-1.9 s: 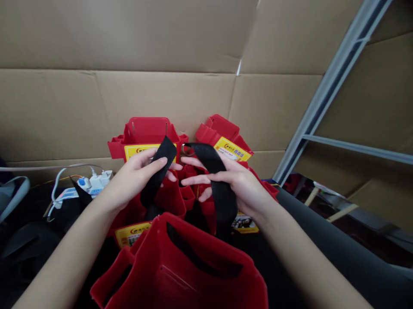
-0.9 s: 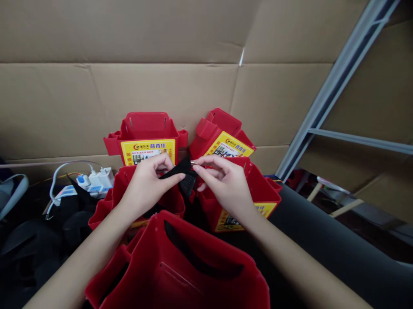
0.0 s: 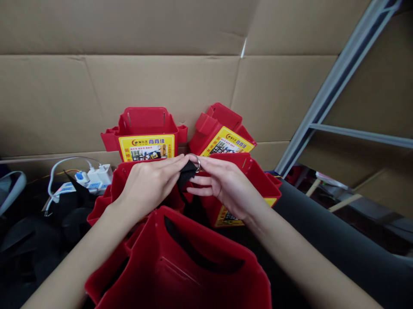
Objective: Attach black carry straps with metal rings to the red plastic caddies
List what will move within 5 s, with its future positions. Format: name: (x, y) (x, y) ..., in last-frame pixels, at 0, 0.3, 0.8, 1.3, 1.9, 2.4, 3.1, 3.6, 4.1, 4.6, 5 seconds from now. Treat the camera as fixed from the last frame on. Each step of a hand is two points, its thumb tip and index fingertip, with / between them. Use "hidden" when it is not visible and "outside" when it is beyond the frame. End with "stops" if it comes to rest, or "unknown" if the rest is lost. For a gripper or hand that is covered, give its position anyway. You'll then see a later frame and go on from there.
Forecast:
black strap with metal rings: (187, 174) (187, 175) (187, 179) (187, 175) (185, 165) (183, 164) (184, 163) (187, 166) (188, 168) (188, 167) (187, 161)
left hand: (178, 171)/(190, 157) (178, 171)/(190, 159) (179, 181)/(198, 161) (191, 182)/(190, 169) (184, 176)/(170, 175) (182, 170)/(170, 170) (183, 174)/(170, 174) (191, 180)/(175, 177) (192, 181)/(176, 179) (192, 178)/(177, 178) (187, 172)/(171, 172)
right hand: (198, 161)/(188, 156) (193, 163)/(193, 164) (188, 172)/(194, 176) (193, 166)/(199, 170) (235, 136)/(238, 140) (198, 165)/(197, 166) (251, 128)/(254, 125) (199, 162)/(197, 161) (199, 161)/(194, 165) (195, 169)/(187, 169) (199, 167)/(194, 156)

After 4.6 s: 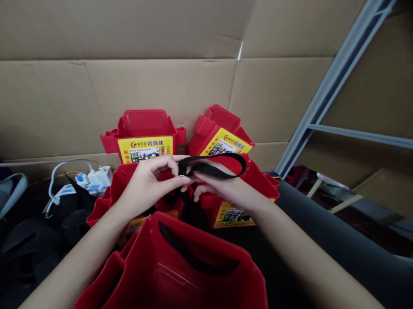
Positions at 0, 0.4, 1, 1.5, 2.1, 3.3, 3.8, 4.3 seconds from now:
black strap with metal rings: (185, 168) (184, 163) (181, 162) (184, 171) (184, 173) (187, 173) (188, 180) (186, 181)
left hand: (189, 179)/(175, 180) (184, 174)/(169, 174) (181, 173)/(165, 174) (184, 178)/(167, 177) (182, 185)/(167, 183) (188, 192)/(173, 188) (188, 189)/(174, 184) (191, 193)/(186, 172)
right hand: (192, 170)/(184, 170) (196, 169)/(191, 157) (285, 121)/(295, 111) (218, 148)/(204, 143) (261, 137)/(237, 137) (193, 171)/(196, 182) (191, 173)/(193, 184) (186, 179)/(194, 191)

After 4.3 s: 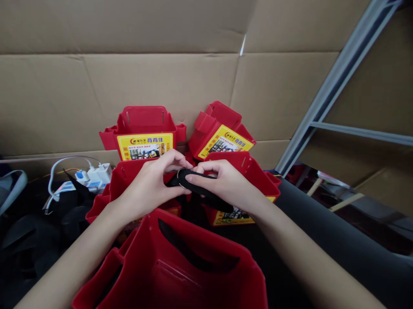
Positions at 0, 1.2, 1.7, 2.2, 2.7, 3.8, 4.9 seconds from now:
black strap with metal rings: (186, 179) (186, 184) (186, 173) (188, 174) (188, 167) (190, 184) (189, 179)
left hand: (190, 190)/(185, 169) (183, 174)/(181, 182) (142, 155)/(142, 158) (125, 151)/(127, 154) (115, 163)/(114, 166) (190, 189)/(192, 181) (187, 182)/(184, 179)
right hand: (185, 176)/(194, 188) (184, 175)/(185, 172) (197, 164)/(196, 164) (200, 171)/(196, 170) (224, 157)/(225, 166) (197, 180)/(194, 169) (192, 178)/(191, 168)

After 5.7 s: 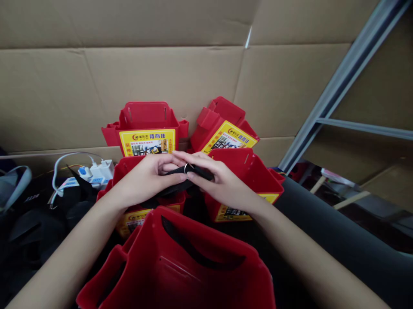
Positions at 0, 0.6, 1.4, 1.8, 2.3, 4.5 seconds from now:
black strap with metal rings: (187, 173) (188, 169) (190, 171) (189, 170) (188, 171) (174, 257)
left hand: (190, 175)/(190, 174) (189, 174)/(191, 168) (179, 170)/(175, 173) (165, 167)/(151, 172) (155, 171)/(147, 173) (180, 222)/(181, 251)
right hand: (189, 176)/(176, 149) (189, 168)/(180, 152) (194, 159)/(186, 158) (199, 155)/(195, 155) (196, 161)/(192, 155) (213, 285)/(199, 300)

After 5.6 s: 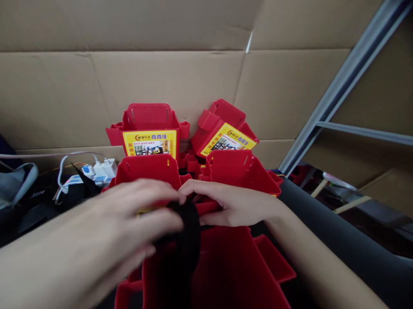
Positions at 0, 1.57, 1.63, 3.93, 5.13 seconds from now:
red plastic caddy with yellow label: (206, 266) (198, 266) (195, 266) (328, 198) (277, 163)
black strap with metal rings: (186, 236) (190, 236) (190, 236) (315, 174) (264, 149)
right hand: (202, 218)/(180, 205) outside/(229, 261) outside/(234, 268) (358, 219)/(367, 206) (304, 170)/(308, 151)

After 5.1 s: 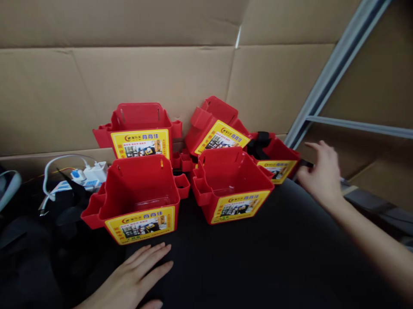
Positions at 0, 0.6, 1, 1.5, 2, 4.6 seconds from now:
left hand: (158, 288)/(174, 261) (165, 299)/(175, 250) (160, 302)/(178, 249) (160, 297)/(177, 250) (160, 298)/(179, 253) (70, 203)/(71, 202)
right hand: (296, 164)/(300, 145) (189, 276)/(171, 243) (189, 274)/(171, 245) (191, 274)/(174, 246) (196, 262)/(186, 261) unknown

